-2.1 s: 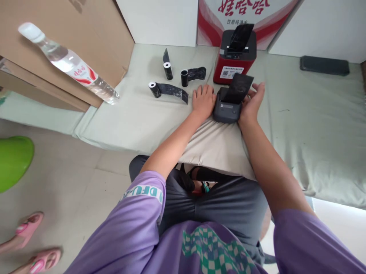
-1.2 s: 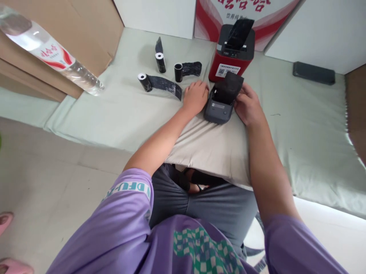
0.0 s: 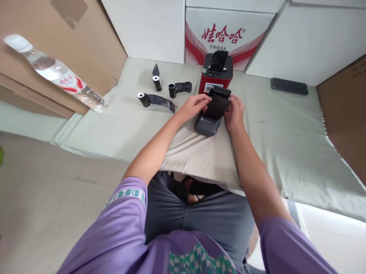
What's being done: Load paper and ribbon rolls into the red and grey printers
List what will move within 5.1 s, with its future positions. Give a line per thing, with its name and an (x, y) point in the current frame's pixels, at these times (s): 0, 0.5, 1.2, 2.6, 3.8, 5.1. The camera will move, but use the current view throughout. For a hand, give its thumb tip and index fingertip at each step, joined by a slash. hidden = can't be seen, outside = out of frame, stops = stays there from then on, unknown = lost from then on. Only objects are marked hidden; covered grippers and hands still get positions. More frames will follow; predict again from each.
black paper roll with white core: (214, 109) (215, 111) (211, 91) (153, 79) (147, 93) (147, 93)
black paper roll with scuffed tail: (144, 99) (144, 99) (144, 99) (144, 99) (148, 98) (211, 111)
left hand: (208, 101)/(212, 104) (206, 108)/(212, 112) (207, 92)/(207, 87) (157, 83)/(154, 83) (154, 102)/(149, 97) (212, 110)/(211, 113)
right hand: (231, 94)/(228, 97) (229, 96)/(227, 97) (222, 98)/(222, 97) (223, 97)/(222, 97) stops

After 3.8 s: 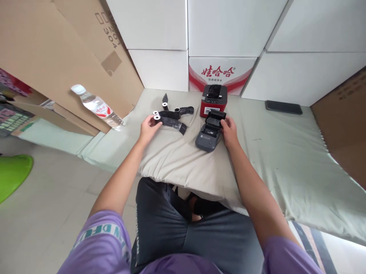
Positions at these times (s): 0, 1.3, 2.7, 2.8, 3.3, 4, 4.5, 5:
black paper roll with scuffed tail: (157, 119) (211, 130) (211, 128) (210, 127) hidden hidden hidden hidden
left hand: (163, 122)/(158, 119) (212, 129)/(211, 131) (206, 135)/(205, 134) (207, 134)/(203, 133) (208, 131)/(206, 124) (207, 128)/(209, 122) (206, 128)/(209, 123) (199, 128)/(206, 124)
right hand: (220, 118)/(221, 118) (222, 118)/(220, 117) (224, 118)/(217, 120) (221, 119)/(216, 121) (213, 124)/(213, 123) (210, 126)/(209, 124) (212, 126)/(211, 122) (198, 143)/(219, 132)

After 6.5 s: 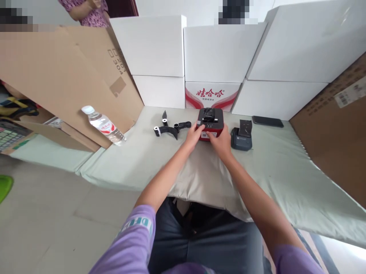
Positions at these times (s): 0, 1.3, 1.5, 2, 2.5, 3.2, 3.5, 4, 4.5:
red and black printer: (210, 124) (207, 141) stops
right hand: (207, 133)/(217, 123) (203, 156)/(220, 141) stops

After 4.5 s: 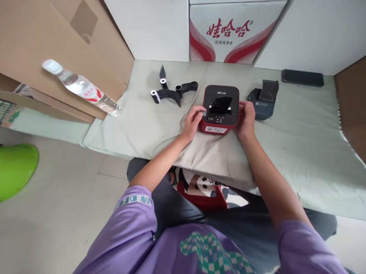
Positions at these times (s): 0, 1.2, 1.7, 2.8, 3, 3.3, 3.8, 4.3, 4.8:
left hand: (202, 112)/(205, 111) (205, 123)/(205, 112) (206, 123)/(207, 112) (205, 123)/(206, 112) (206, 124)/(205, 111) (206, 125)/(204, 109) (206, 124)/(206, 113) stops

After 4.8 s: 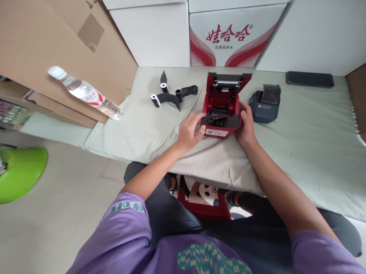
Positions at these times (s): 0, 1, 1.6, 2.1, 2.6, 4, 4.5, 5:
red and black printer: (222, 111) (223, 109) (221, 112) (220, 124) (219, 112) (221, 105) stops
black paper roll with white core: (156, 100) (156, 100) (156, 100) (156, 100) (156, 100) (156, 100) (156, 100) (149, 78)
black ribbon roll with crumpled tail: (219, 116) (219, 116) (219, 116) hidden hidden (167, 114) stops
left hand: (205, 125)/(206, 116) (204, 125)/(205, 116) (203, 126)/(207, 115) (202, 127)/(207, 113) (204, 125)/(208, 114) (207, 125)/(209, 115) (211, 129)/(211, 125) unknown
right hand: (243, 111)/(237, 103) (243, 111)/(239, 103) (224, 105)/(220, 105) unknown

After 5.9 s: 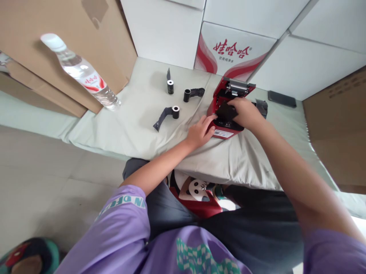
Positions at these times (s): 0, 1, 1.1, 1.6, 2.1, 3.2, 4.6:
left hand: (214, 126)/(216, 117) (213, 127)/(216, 117) (214, 126)/(216, 117) (213, 126)/(215, 117) (219, 132)/(224, 128) (212, 108)/(216, 97) (214, 110)/(215, 97)
right hand: (229, 112)/(223, 108) (222, 114)/(222, 114) (226, 113)/(224, 113) (242, 76)/(237, 86) (252, 87)/(243, 87) (237, 113)/(235, 99) (237, 113)/(236, 102)

